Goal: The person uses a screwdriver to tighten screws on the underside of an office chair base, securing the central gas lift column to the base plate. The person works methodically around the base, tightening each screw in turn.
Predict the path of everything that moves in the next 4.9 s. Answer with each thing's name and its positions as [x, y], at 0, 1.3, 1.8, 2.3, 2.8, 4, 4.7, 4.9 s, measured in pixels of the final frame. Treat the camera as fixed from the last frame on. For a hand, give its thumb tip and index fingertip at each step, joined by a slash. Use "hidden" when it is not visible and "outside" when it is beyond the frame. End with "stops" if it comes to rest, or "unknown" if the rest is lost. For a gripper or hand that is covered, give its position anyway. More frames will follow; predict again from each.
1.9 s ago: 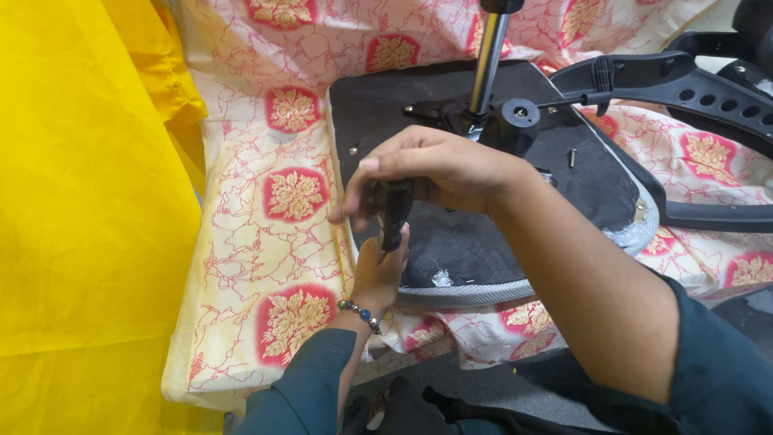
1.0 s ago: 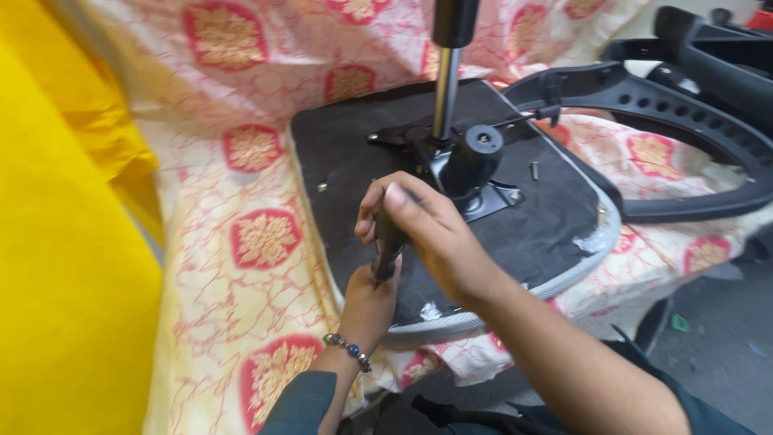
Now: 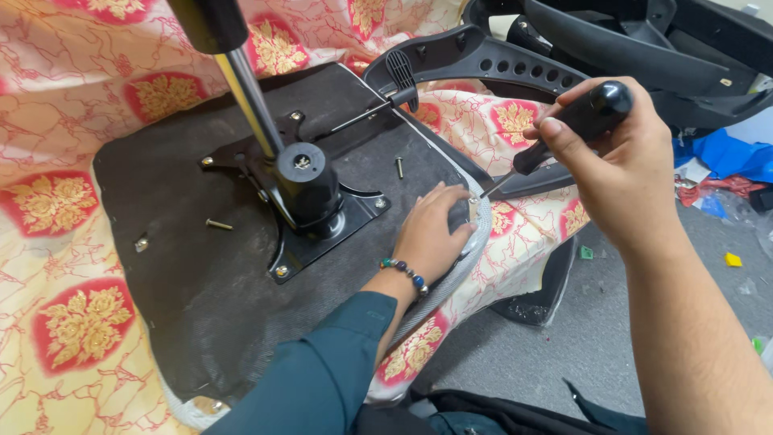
black-handled screwdriver: [556, 140] [493, 138] [494, 143] [463, 129] [500, 118] [488, 120] [493, 124] [495, 119]
left hand: [473, 226]/[466, 196] [485, 174]/[480, 167] [491, 167]/[487, 169] [481, 161]/[455, 130] [515, 129]/[494, 132] [510, 141]/[492, 119] [504, 145]/[497, 144] [507, 138]/[496, 142]
right hand: [549, 122]/[570, 102] [474, 139]/[502, 112] [501, 75]/[501, 128] [476, 63]/[460, 118] [498, 55]/[479, 96] [483, 60]/[492, 122] [506, 51]/[498, 103] [520, 44]/[500, 94]

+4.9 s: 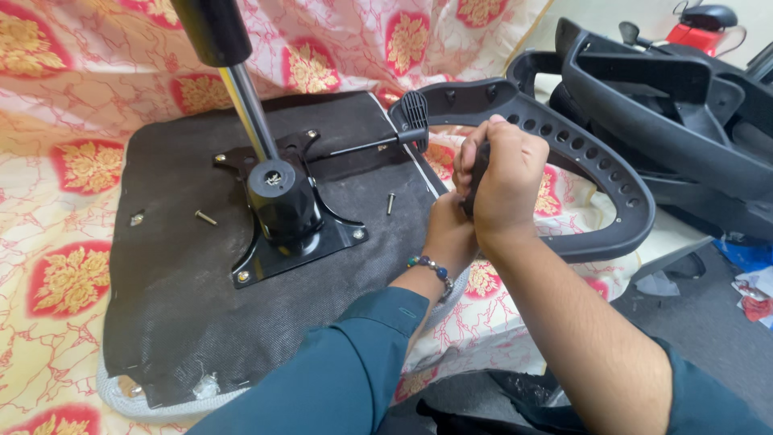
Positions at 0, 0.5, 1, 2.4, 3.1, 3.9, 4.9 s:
black-handled screwdriver: [476, 184] [470, 183] [487, 183] [493, 194] [511, 181] [485, 184] [498, 174]
left hand: [495, 204]/[486, 205] [493, 209]/[486, 212] [501, 215]/[489, 177] [503, 208]/[494, 196] [518, 223]/[507, 178] [497, 223]/[497, 200] [365, 254]/[348, 221]
right hand: [496, 119]/[469, 162] [468, 128]/[429, 163] [482, 135]/[488, 189] [538, 132]/[493, 171] [507, 118]/[501, 197] [520, 120]/[478, 168] [577, 100]/[527, 138]

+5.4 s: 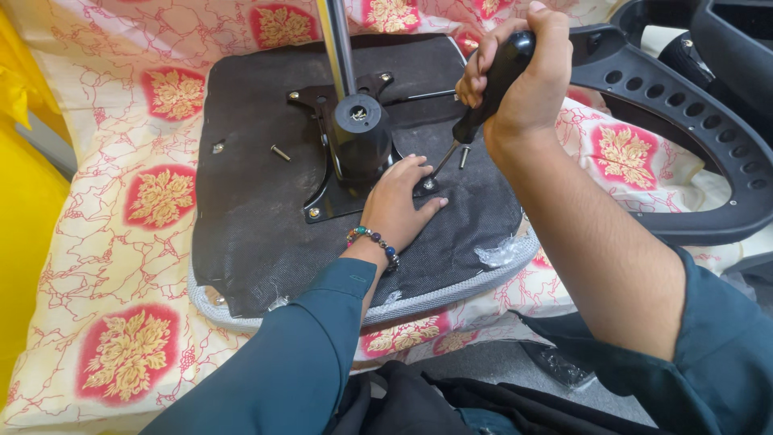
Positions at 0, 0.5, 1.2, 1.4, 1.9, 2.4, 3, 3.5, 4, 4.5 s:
black-handled screwdriver: [481, 106] [454, 115] [447, 104] [447, 111] [466, 107] [463, 116] [483, 110] [473, 93] [442, 98] [462, 116]
left hand: [442, 203]/[428, 170] [442, 204]/[426, 169] [470, 123]/[458, 160] [476, 125]/[460, 157] [470, 133]/[457, 169] [472, 139]/[467, 164] [501, 119]/[488, 95] [494, 120]/[475, 128] [469, 111]/[464, 118] [468, 118]/[465, 117]
right hand: [545, 6]/[498, 62] [484, 16]/[454, 74] [452, 10]/[424, 59] [436, 35]/[414, 81] [480, 2]/[484, 60] [500, 8]/[468, 63] [516, 32]/[486, 69] [433, 49]/[455, 94] [421, 8]/[437, 62] [444, 2]/[434, 61]

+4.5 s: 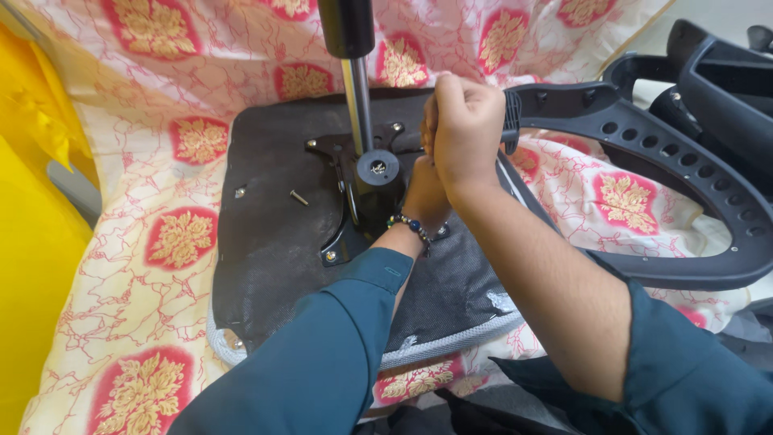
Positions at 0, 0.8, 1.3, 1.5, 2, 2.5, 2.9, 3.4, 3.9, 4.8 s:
black-handled screwdriver: [464, 169] [493, 195] [575, 167] [587, 104] [506, 72] [493, 83] [491, 93] [467, 76] [468, 83] [474, 81]
left hand: [469, 167]/[466, 166] [490, 205]/[489, 183] [496, 229]/[486, 176] [494, 174]/[466, 140] [445, 150]/[444, 127] [444, 160]/[451, 145] [438, 166]/[448, 143] [437, 165]/[451, 143] [438, 160]/[443, 147] [443, 163]/[447, 149]
right hand: [446, 78]/[438, 126] [505, 177]/[485, 183] [604, 98]/[590, 140] [624, 26]/[612, 66] [521, 5]/[518, 29] [500, 29]/[501, 46] [512, 42]/[510, 63] [472, 10]/[461, 31] [471, 79]/[471, 55] [483, 74]/[470, 54]

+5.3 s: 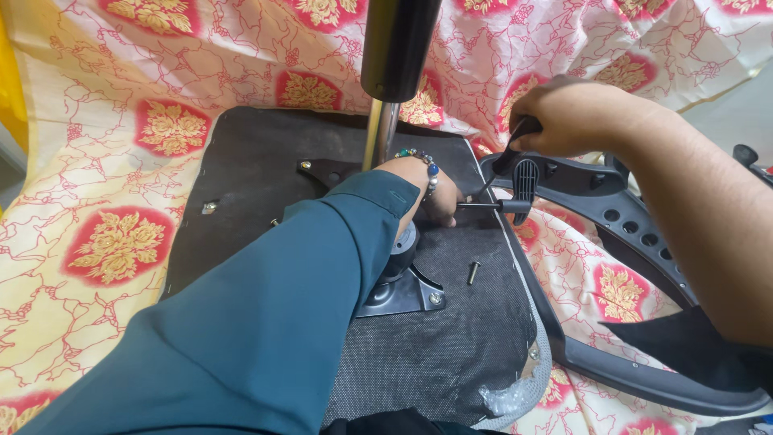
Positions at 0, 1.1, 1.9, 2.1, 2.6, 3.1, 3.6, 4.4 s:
right hand: [519, 149]/[521, 132] [536, 152]/[520, 138] [517, 150]/[527, 141] [528, 169]/[493, 137] [512, 140]/[516, 129] [518, 84]/[524, 114] [551, 81]/[526, 108] [539, 100]/[516, 114]

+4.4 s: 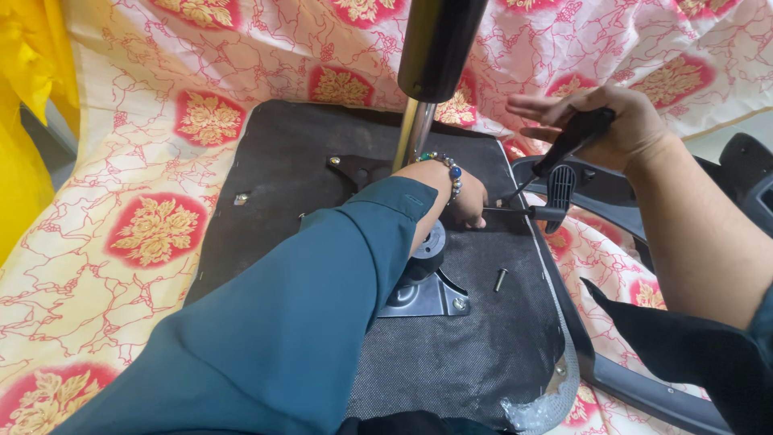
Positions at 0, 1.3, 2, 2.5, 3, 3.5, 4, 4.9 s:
black-handled screwdriver: [556, 155] [565, 177] [738, 333] [667, 370] [562, 313] [570, 311] [570, 312] [529, 290]
left hand: [480, 227]/[470, 224] [473, 215]/[475, 213] [473, 216]/[474, 202] [479, 338]/[495, 314] [451, 348]/[454, 309] stops
right hand: [583, 103]/[557, 118] [639, 113]/[597, 148] outside outside/[715, 369] [651, 240]/[597, 280] [671, 242]/[615, 278] [673, 243]/[617, 280] [572, 188]/[529, 249]

